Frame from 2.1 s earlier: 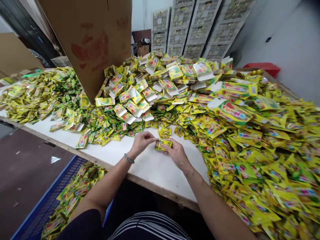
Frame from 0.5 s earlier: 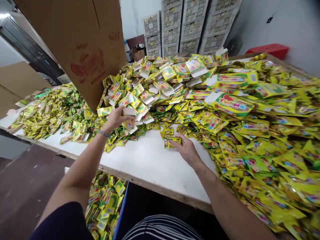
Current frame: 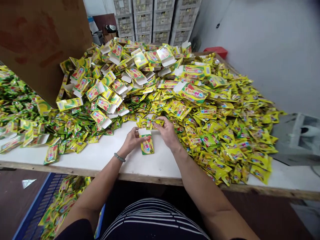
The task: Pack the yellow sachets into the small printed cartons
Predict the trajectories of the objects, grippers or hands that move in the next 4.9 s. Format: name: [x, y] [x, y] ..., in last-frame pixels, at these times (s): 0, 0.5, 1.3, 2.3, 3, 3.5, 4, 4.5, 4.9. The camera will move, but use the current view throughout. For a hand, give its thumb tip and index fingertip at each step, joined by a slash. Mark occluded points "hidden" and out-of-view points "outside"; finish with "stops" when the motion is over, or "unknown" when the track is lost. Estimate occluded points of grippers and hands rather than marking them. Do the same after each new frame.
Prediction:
small printed carton: [146, 143] [144, 144] [140, 147] [139, 146] [141, 145] [140, 142] [136, 138] [139, 137] [137, 140]
bunch of yellow sachets: [157, 124] [153, 129] [149, 135] [148, 134] [146, 132] [144, 131] hidden hidden hidden
right hand: [154, 123]/[154, 120] [150, 129]/[151, 126] [147, 136]/[146, 132] [145, 137]/[144, 133] [145, 133]/[146, 130] [144, 131]/[142, 132] [141, 132]/[140, 129] [142, 131]/[142, 125] [142, 132]/[140, 131]

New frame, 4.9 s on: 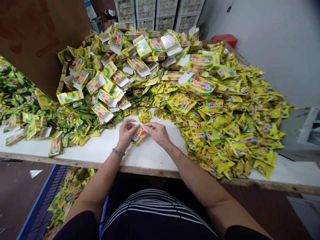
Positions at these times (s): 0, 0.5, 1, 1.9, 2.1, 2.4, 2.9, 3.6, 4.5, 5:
small printed carton: [139, 134] [140, 133] [137, 135] [103, 165] [93, 174] [81, 185] stops
small printed carton: [102, 111] [102, 111] [102, 111] [102, 111] [102, 111] [102, 111] [102, 111] [102, 111] [96, 111] [132, 130]
bunch of yellow sachets: hidden hidden hidden [143, 128] [147, 124] [146, 125] [146, 129] [145, 131] [144, 132] [152, 120]
left hand: [140, 125]/[135, 122] [140, 125]/[135, 123] [140, 126]/[136, 124] [118, 121]/[121, 118] [120, 118]/[122, 116] [134, 119]/[130, 121] [143, 127]/[140, 126] [145, 133]/[140, 132] [97, 116]/[97, 103] [134, 125]/[133, 124]
right hand: [145, 126]/[142, 125] [147, 126]/[143, 127] [143, 131]/[138, 123] [149, 121]/[147, 122] [150, 123]/[148, 124] [148, 127]/[149, 128] [149, 128]/[147, 128] [142, 134]/[146, 133] [142, 132]/[143, 132] [150, 120]/[150, 117]

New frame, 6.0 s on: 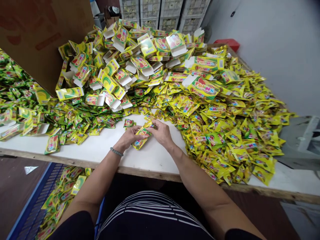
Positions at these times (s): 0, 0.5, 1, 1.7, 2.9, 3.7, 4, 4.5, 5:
left hand: [147, 138]/[146, 130] [147, 132]/[143, 126] [143, 127]/[139, 124] [144, 129]/[139, 124] [119, 131]/[121, 127] [144, 127]/[141, 123] [145, 129]/[141, 125] [147, 130]/[143, 125] [149, 133]/[142, 127]
right hand: [147, 125]/[149, 124] [145, 125]/[143, 132] [143, 127]/[144, 131] [145, 126]/[143, 125] [148, 128]/[144, 122] [153, 122]/[152, 120] [154, 124]/[149, 119] [152, 130]/[147, 125] [145, 127]/[145, 126]

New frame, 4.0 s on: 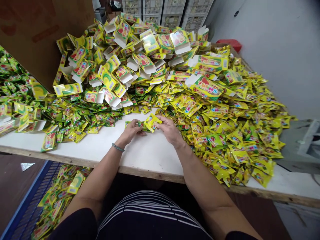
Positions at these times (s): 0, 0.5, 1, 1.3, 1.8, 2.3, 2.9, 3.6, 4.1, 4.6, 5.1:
small printed carton: [94, 97] [94, 97] [94, 97] [97, 96] [95, 98] [143, 135] [144, 137] [143, 135] [143, 138] [142, 138] [142, 135]
left hand: [145, 128]/[141, 124] [147, 129]/[143, 125] [150, 132]/[142, 126] [105, 103]/[103, 92] [101, 106]/[99, 99] [151, 132]/[147, 129] [150, 138]/[150, 126] [150, 139]/[148, 132] [149, 143]/[149, 134] [149, 144]/[149, 135] [149, 137]/[146, 132]
right hand: [154, 124]/[150, 118] [152, 129]/[147, 124] [145, 126]/[145, 125] [153, 121]/[154, 120] [151, 123]/[151, 122] [154, 122]/[153, 121] [150, 123]/[151, 121] [149, 126]/[151, 123] [152, 131]/[153, 127] [152, 131]/[154, 133] [150, 123]/[152, 125]

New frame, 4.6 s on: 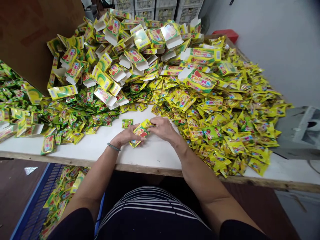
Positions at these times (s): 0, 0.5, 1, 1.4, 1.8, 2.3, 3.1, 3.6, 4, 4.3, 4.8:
small printed carton: [139, 135] [138, 132] [138, 131] [138, 131] [135, 129] [137, 132] [134, 132] [79, 165] hidden hidden hidden
bunch of yellow and green sachets: hidden hidden hidden hidden hidden hidden hidden hidden hidden [131, 109] [140, 120]
small green sachet: [127, 123] [127, 123] [127, 123] [127, 123] [127, 123] [127, 123] [127, 123] [127, 123] [131, 128] [146, 125] [151, 119]
left hand: [145, 141]/[146, 132] [146, 134]/[143, 129] [145, 131]/[143, 128] [144, 127]/[139, 121] [141, 125]/[135, 118] [141, 126]/[133, 118] [136, 123]/[132, 118] [96, 156]/[100, 153] [109, 120]/[108, 124] [132, 108]/[129, 114] [140, 123]/[136, 115]
right hand: [148, 128]/[151, 130] [146, 120]/[148, 122] [145, 121]/[144, 126] [142, 121]/[141, 124] [141, 124]/[143, 124] [142, 123]/[140, 124] [142, 127]/[137, 123] [138, 124]/[133, 121] [135, 130]/[127, 129] [145, 126]/[143, 123] [149, 120]/[149, 119]

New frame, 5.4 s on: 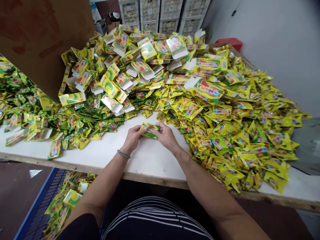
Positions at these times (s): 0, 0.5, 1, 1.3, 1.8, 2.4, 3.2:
small printed carton: [111, 104] [111, 104] [115, 112] [130, 120] [146, 140] [145, 139] [142, 133]
bunch of yellow and green sachets: [149, 131] [151, 129] [149, 130] [158, 123] [156, 130] [152, 127] hidden
small green sachet: [153, 129] [155, 128] [153, 128] [162, 122] [158, 129] [153, 126] hidden
left hand: [147, 128]/[146, 128] [134, 120]/[135, 117] [111, 114]/[112, 104] [134, 125]/[131, 120] [151, 140]/[149, 135] [150, 137]/[149, 131] [144, 129]/[141, 122]
right hand: [150, 129]/[153, 129] [148, 128]/[150, 127] [149, 130]/[149, 129] [155, 124]/[155, 121] [154, 133]/[154, 130] [152, 127]/[153, 128] [147, 129]/[147, 130]

